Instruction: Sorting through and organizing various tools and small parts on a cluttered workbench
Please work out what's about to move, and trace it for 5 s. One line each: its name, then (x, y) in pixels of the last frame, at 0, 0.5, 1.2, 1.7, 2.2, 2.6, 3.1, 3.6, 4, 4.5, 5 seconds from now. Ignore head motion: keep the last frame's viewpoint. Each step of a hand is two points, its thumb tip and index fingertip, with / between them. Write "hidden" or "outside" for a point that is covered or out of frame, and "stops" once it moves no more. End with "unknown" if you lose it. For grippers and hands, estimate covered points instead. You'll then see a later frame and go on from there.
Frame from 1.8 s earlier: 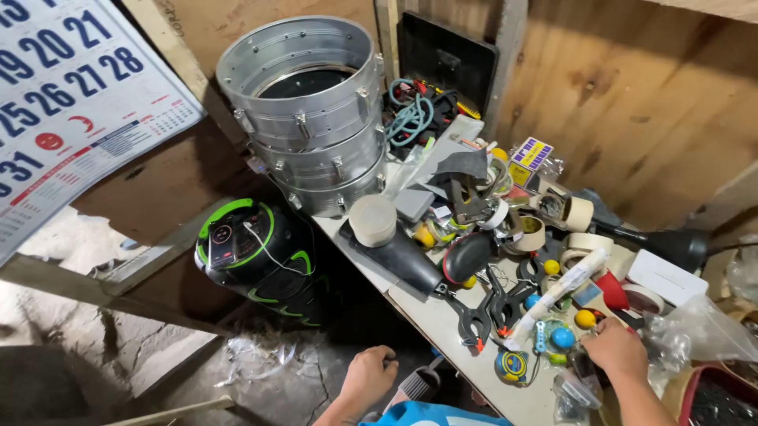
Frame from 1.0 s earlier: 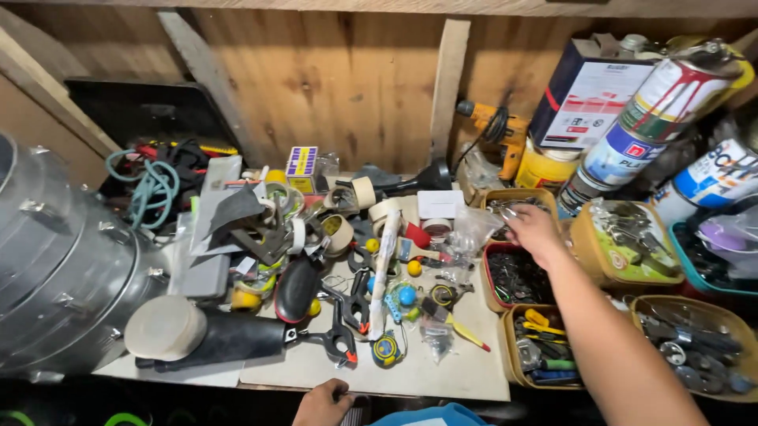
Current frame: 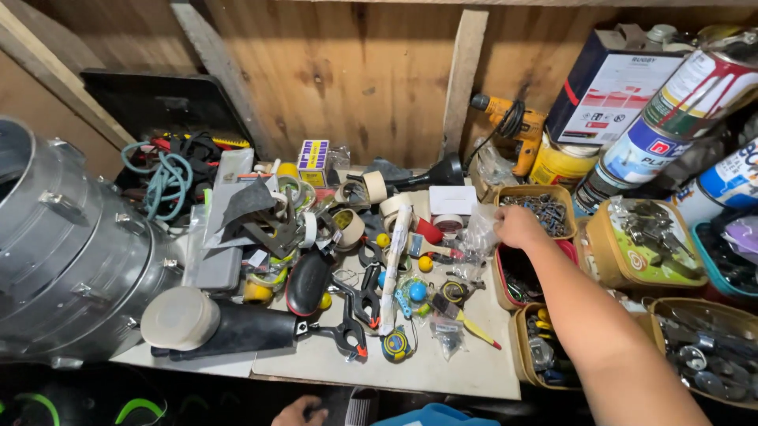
long white wrapped stick: (394, 266) (394, 266) (396, 256) (387, 251) (351, 272) (361, 287) stops
blue ball with a hole: (383, 279) (383, 279) (383, 279) (383, 279) (383, 279) (383, 279) hidden hidden hidden hidden (471, 349)
left hand: (326, 411)/(320, 400) (365, 347)/(364, 343) (400, 316)/(400, 305) (372, 291)/(376, 281) (340, 314)/(335, 301) (387, 305)/(385, 295) (390, 286)/(391, 281) (390, 282)/(391, 275) (381, 282)/(390, 273) (385, 283)/(391, 273) (480, 367)/(489, 339)
right hand: (497, 225)/(495, 216) (474, 289)/(476, 291) (505, 364)/(505, 358) (506, 367)/(505, 362) (498, 365)/(497, 360) (501, 374)/(501, 370) (530, 392)/(528, 387) (510, 385)/(510, 382) (510, 388)/(510, 386) (496, 390)/(496, 387) (477, 348)/(475, 334)

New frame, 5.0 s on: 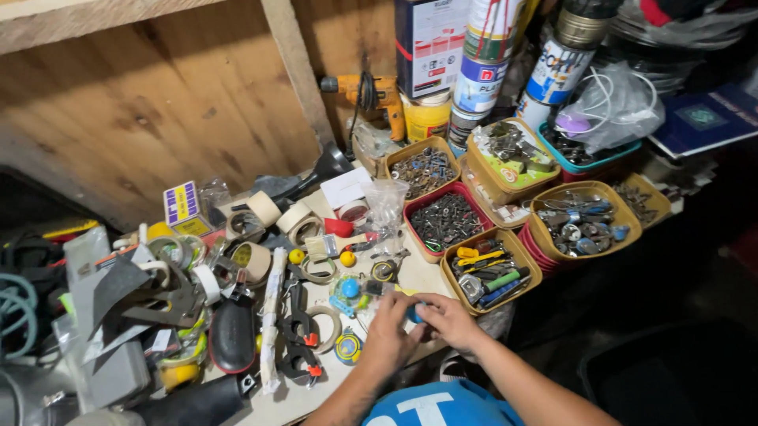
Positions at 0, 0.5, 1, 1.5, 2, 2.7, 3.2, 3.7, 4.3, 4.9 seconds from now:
blue ball with a hole: (416, 312) (413, 298) (420, 291) (415, 299) (419, 287) (413, 322) (413, 328) (436, 324) (463, 312) (457, 304)
left hand: (423, 326)/(420, 298) (409, 310)/(404, 308) (407, 304)/(406, 297) (400, 312)/(395, 311) (382, 315)/(378, 313) (409, 320)/(413, 319) (413, 324)/(418, 323) (410, 323)/(396, 335) (451, 314)/(440, 338) (459, 314)/(454, 325)
right hand: (417, 310)/(412, 298) (416, 304)/(421, 297) (424, 300)/(427, 290) (416, 313)/(424, 301) (420, 307)/(428, 290) (405, 347)/(429, 303) (406, 354)/(428, 312) (430, 343)/(441, 319) (455, 323)/(464, 305) (455, 318)/(453, 305)

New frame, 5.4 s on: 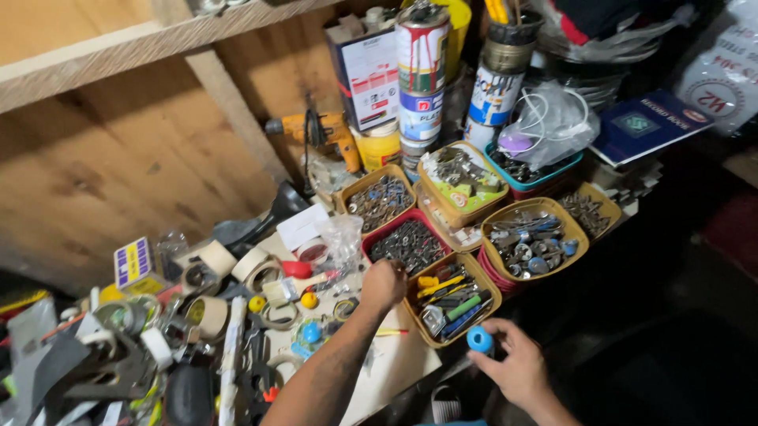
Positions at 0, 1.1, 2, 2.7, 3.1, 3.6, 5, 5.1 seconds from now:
blue ball with a hole: (480, 340) (489, 315) (414, 301) (404, 318) (399, 319) (397, 324) (405, 319) (404, 319)
left hand: (402, 272)/(401, 277) (389, 243)/(379, 246) (388, 355)/(390, 327) (396, 347)/(396, 331) (391, 349)/(388, 345) (394, 336)/(396, 334) (382, 354)/(380, 351) (380, 356)/(376, 356)
right hand: (472, 354)/(483, 327) (479, 335)/(493, 306) (411, 320)/(426, 299) (401, 334)/(414, 314) (398, 337)/(409, 315) (402, 335)/(408, 319) (403, 335)/(404, 317) (401, 335)/(402, 318)

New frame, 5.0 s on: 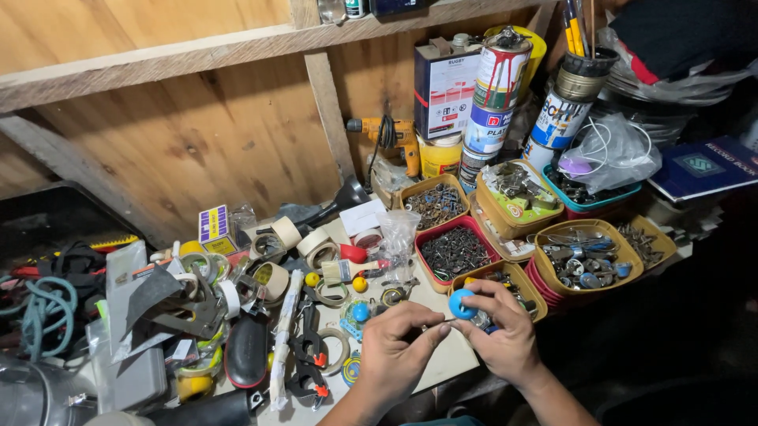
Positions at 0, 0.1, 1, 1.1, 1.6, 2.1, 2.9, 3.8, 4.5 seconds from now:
blue ball with a hole: (463, 304) (463, 304) (456, 308) (454, 308) (444, 312) (429, 317) (442, 353) (318, 312) (318, 312)
thin metal bolt: (439, 323) (440, 323) (439, 344) (434, 331) (437, 325) (422, 328) hidden (348, 372) hidden
left hand: (447, 325)/(445, 322) (446, 325)/(443, 324) (441, 343)/(439, 341) (435, 337)/(437, 325) (434, 338)/(429, 334) (426, 337)/(418, 335) (310, 365)/(303, 361) (342, 381)/(343, 376) (378, 373)/(377, 367)
right hand: (456, 322)/(462, 303) (456, 321)/(461, 303) (450, 325)/(463, 301) (447, 327)/(461, 300) (444, 324)/(448, 302) (431, 329)/(433, 308) (439, 371)/(443, 344) (352, 379)/(349, 373) (446, 257)/(443, 270)

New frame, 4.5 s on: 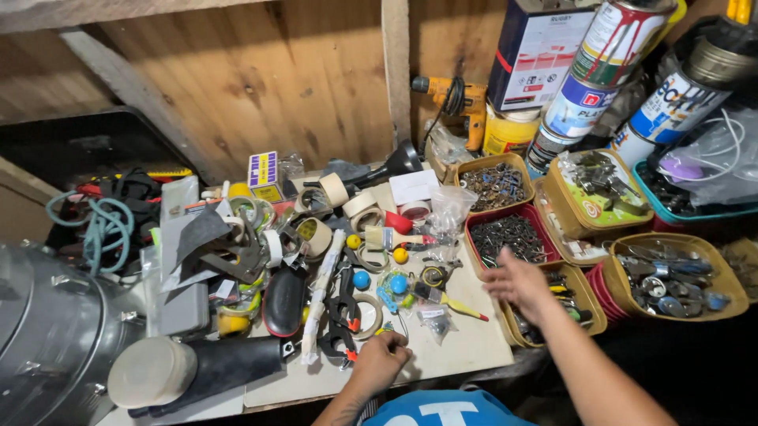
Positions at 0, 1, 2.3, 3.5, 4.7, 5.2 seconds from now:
small clear bag of metal parts: (435, 322) hidden (433, 325) (375, 288) (360, 276) (360, 276)
left hand: (407, 351)/(406, 344) (392, 301)/(418, 311) (425, 337)/(424, 317) (379, 303)/(363, 292) unknown
right hand: (503, 249)/(494, 260) (383, 346)/(391, 290) (459, 369)/(461, 365) (450, 342)/(449, 335) (461, 354)/(460, 351) (472, 351)/(475, 338)

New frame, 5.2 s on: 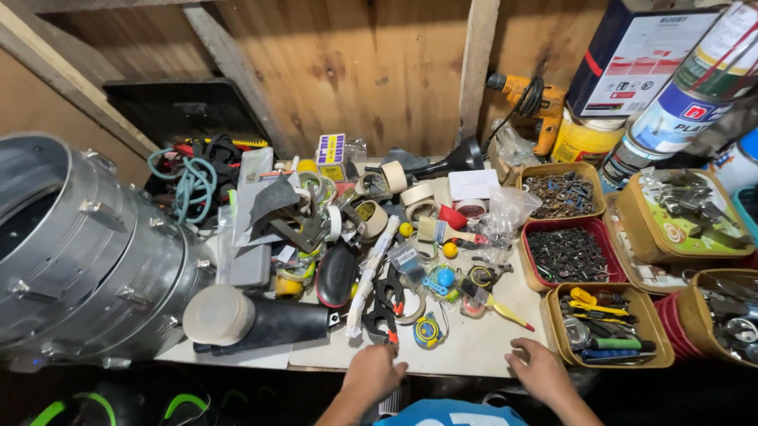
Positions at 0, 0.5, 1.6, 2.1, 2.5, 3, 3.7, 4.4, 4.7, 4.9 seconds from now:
black oval case with red trim: (336, 275) (335, 273) (447, 302) (507, 332) (508, 353) (479, 327) (491, 334) (422, 283) (341, 272) (330, 277)
left hand: (406, 367)/(394, 360) (352, 296)/(325, 274) (432, 329)/(409, 289) (463, 330)/(467, 316) (456, 322)/(457, 312) (465, 331)/(446, 297) (458, 323)/(456, 312) (416, 292)/(397, 273) (334, 285)/(312, 279) (327, 297)/(302, 283)
right hand: (507, 357)/(511, 346) (499, 380)/(508, 368) (469, 349)/(468, 346) (488, 338)/(479, 314) (486, 377)/(490, 327) (478, 343)/(473, 347) (482, 340)/(494, 319) (490, 350)/(488, 340) (492, 350)/(490, 341) (487, 347)/(483, 344)

